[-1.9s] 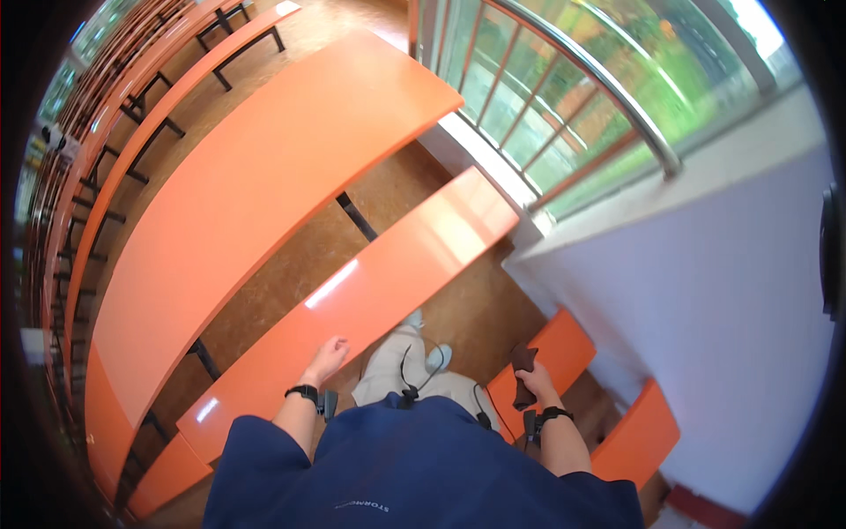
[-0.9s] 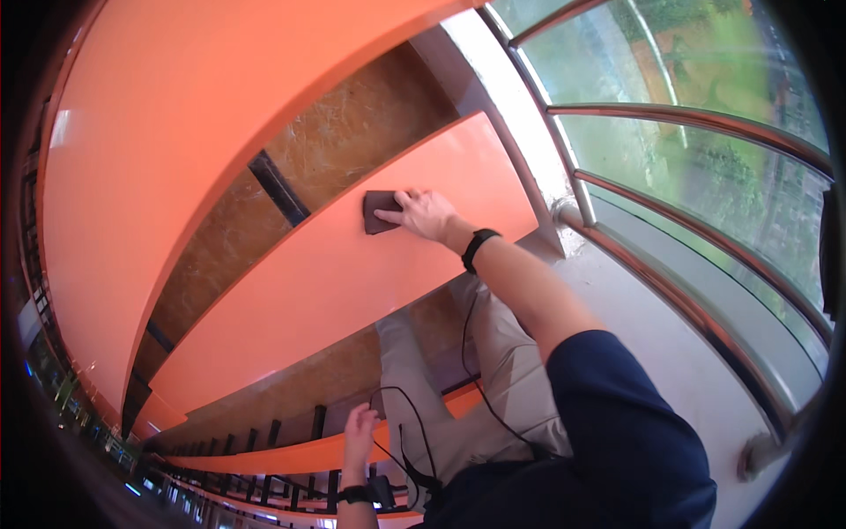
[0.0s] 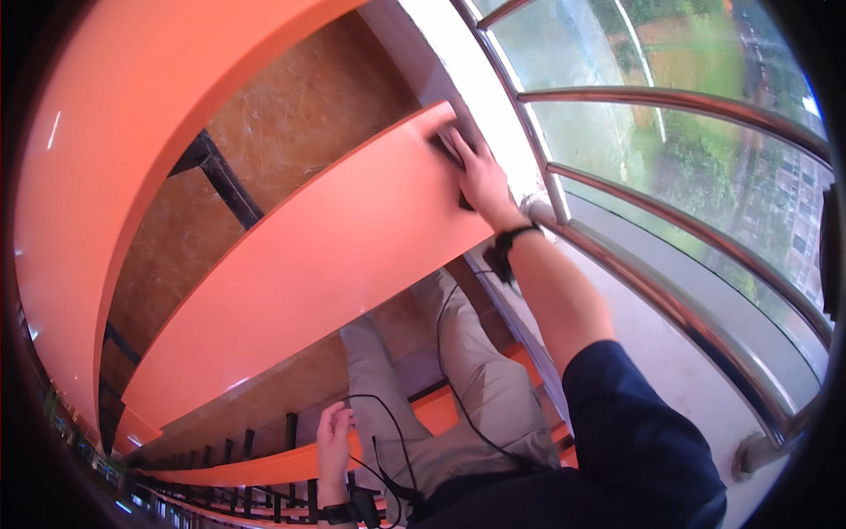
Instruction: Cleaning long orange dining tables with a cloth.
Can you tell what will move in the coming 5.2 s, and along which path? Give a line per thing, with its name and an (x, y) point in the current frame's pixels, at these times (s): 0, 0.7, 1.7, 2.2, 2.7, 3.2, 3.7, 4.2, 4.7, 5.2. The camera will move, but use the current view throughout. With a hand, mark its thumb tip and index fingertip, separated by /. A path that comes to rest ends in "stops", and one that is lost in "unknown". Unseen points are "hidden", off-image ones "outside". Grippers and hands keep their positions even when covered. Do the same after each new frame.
dark brown folded cloth: (452, 152) (484, 218) (418, 198) (409, 196) (422, 144) (298, 220) (390, 199) (422, 157) (341, 317) (452, 217)
left hand: (343, 416)/(345, 406) (339, 398)/(339, 385) (341, 366)/(342, 357) (332, 366)/(335, 357) (328, 372)/(332, 363) (325, 386)/(329, 378) (349, 370)/(339, 358) (322, 379)/(326, 365) (316, 381)/(319, 371) (334, 362)/(337, 354)
right hand: (473, 173)/(459, 138) (489, 235)/(478, 199) (431, 201)/(416, 169) (420, 203)/(401, 174) (405, 132)/(402, 119) (296, 215)/(292, 208) (392, 214)/(372, 181) (414, 168)/(403, 133) (360, 310)/(338, 312) (454, 230)/(441, 198)

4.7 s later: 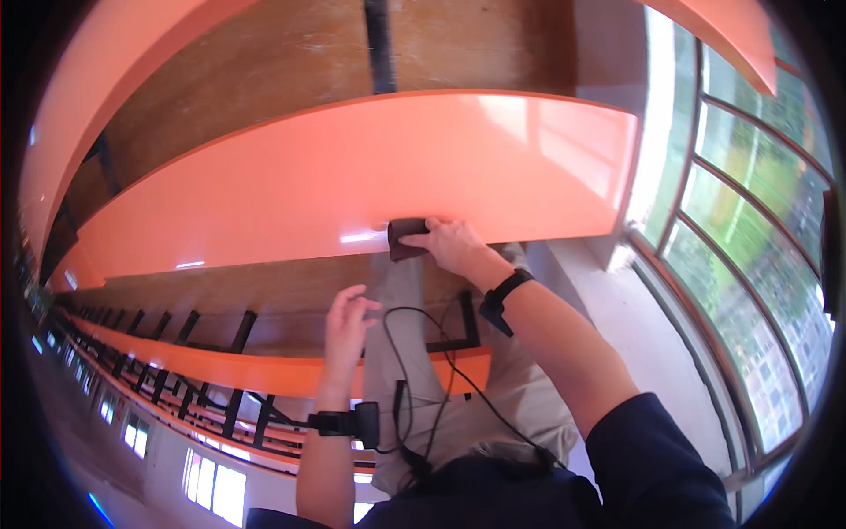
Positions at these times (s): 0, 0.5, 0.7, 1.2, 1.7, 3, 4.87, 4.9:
dark brown folded cloth: (410, 238) (571, 201) (426, 224) (585, 233) (566, 241) (359, 182) (372, 243) (382, 246)
left hand: (359, 300)/(363, 290) (395, 287)/(398, 278) (393, 294)/(396, 285) (407, 289)/(410, 279) (398, 306)/(400, 295) (333, 320)/(339, 311) (328, 317)/(321, 303) (328, 315)/(314, 302)
right hand: (437, 241)/(407, 231) (565, 213)/(572, 180) (448, 248)/(433, 218) (577, 245)/(593, 216) (576, 232)/(592, 232) (396, 194)/(376, 172) (397, 244)/(366, 246) (407, 248)/(377, 249)

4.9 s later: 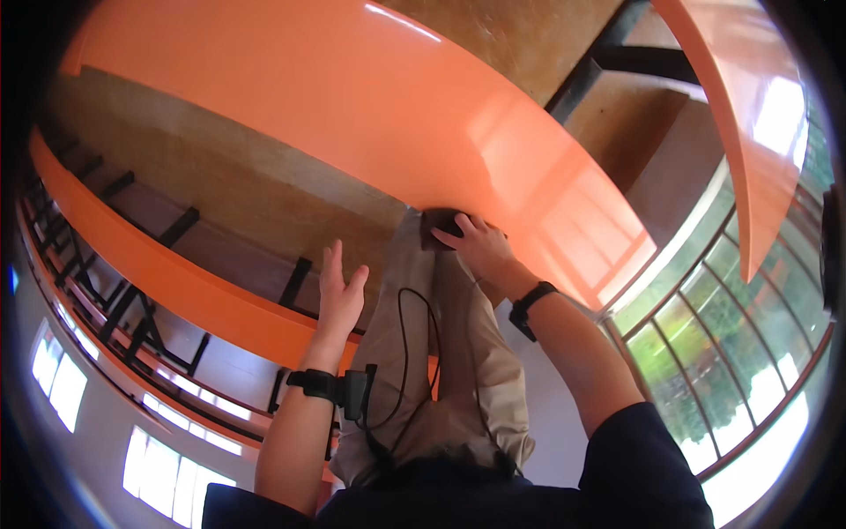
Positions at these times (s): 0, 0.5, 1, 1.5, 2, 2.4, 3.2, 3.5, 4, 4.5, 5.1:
dark brown folded cloth: (443, 227) (558, 273) (524, 249) (345, 119) (392, 93) (593, 257) (489, 113) (245, 33) (506, 153) (551, 232) (503, 215)
left hand: (357, 267)/(337, 244) (405, 284)/(401, 272) (437, 310)/(435, 294) (246, 189)/(254, 183) (214, 152)/(219, 145) (475, 174)/(472, 164) (243, 147)/(251, 144) (187, 139)/(196, 136) (273, 151)/(277, 146) (406, 215)/(401, 203) (283, 193)/(295, 178)
right hand: (466, 242)/(437, 227) (559, 276)/(574, 262) (517, 257)/(541, 250) (335, 131)/(367, 104) (397, 95)/(407, 63) (599, 257)/(610, 247) (487, 102)/(492, 89) (252, 37)/(252, 28) (511, 173)/(524, 147) (549, 250)/(571, 231) (494, 222)/(522, 204)

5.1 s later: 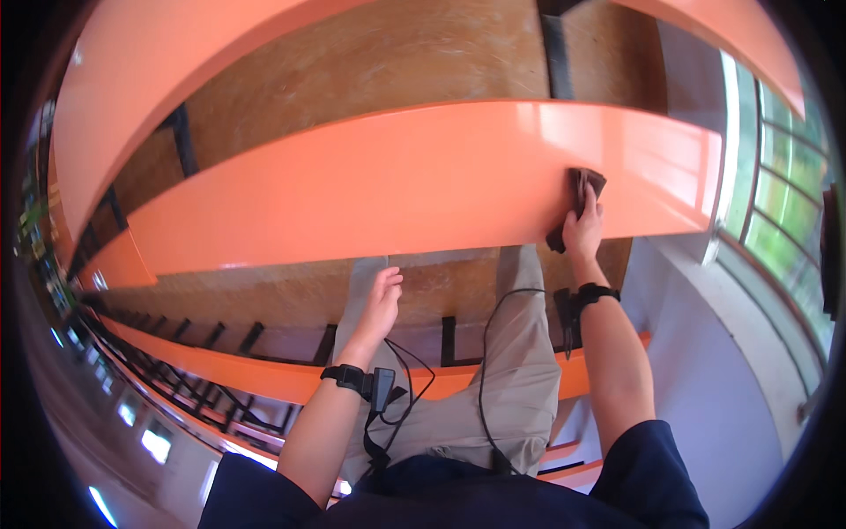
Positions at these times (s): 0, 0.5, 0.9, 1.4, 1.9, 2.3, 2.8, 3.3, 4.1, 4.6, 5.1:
dark brown folded cloth: (579, 201) (307, 209) (372, 221) (583, 206) (639, 216) (574, 222) (287, 180) (417, 231) (613, 196) (327, 154) (329, 171)
left hand: (395, 287)/(398, 270) (321, 317)/(323, 309) (343, 309)/(341, 298) (437, 268)/(428, 247) (547, 274)/(557, 276) (387, 284)/(392, 279) (301, 319)/(305, 311) (333, 308)/(337, 301) (509, 295)/(509, 279) (257, 292)/(262, 285) (264, 322)/(269, 315)
right hand: (575, 211)/(588, 182) (320, 221)/(308, 196) (397, 233)/(372, 219) (584, 226)/(593, 193) (634, 223)/(647, 203) (564, 221)/(590, 206) (305, 190)/(293, 166) (442, 247)/(414, 231) (613, 200)/(633, 182) (324, 166)/(325, 136) (323, 187)/(315, 160)

